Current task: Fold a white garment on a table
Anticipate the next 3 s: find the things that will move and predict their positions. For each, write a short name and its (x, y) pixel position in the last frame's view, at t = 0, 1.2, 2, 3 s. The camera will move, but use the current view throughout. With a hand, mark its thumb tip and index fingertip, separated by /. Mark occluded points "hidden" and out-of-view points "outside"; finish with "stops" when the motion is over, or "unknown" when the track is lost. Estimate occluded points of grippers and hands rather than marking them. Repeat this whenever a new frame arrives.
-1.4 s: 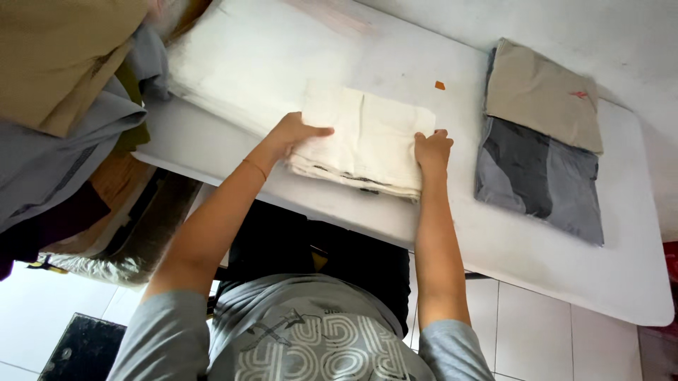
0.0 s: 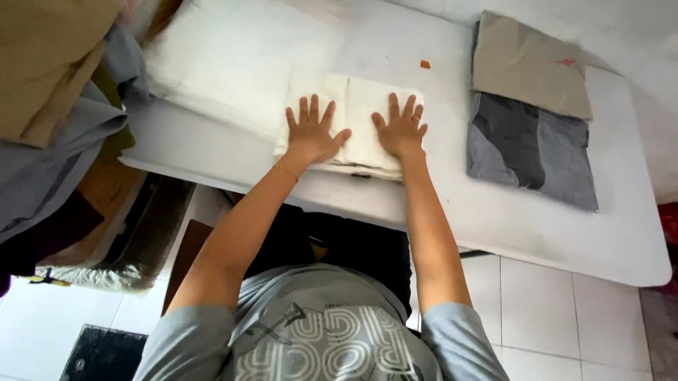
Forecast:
folded white garment: (354, 125) (359, 130) (356, 142) (361, 149)
left hand: (351, 131)/(331, 108) (326, 101)/(311, 91) (309, 88)/(298, 81) (312, 92)/(300, 86)
right hand: (375, 113)/(394, 99) (407, 103)/(425, 100) (414, 111)/(426, 99) (420, 133)/(430, 134)

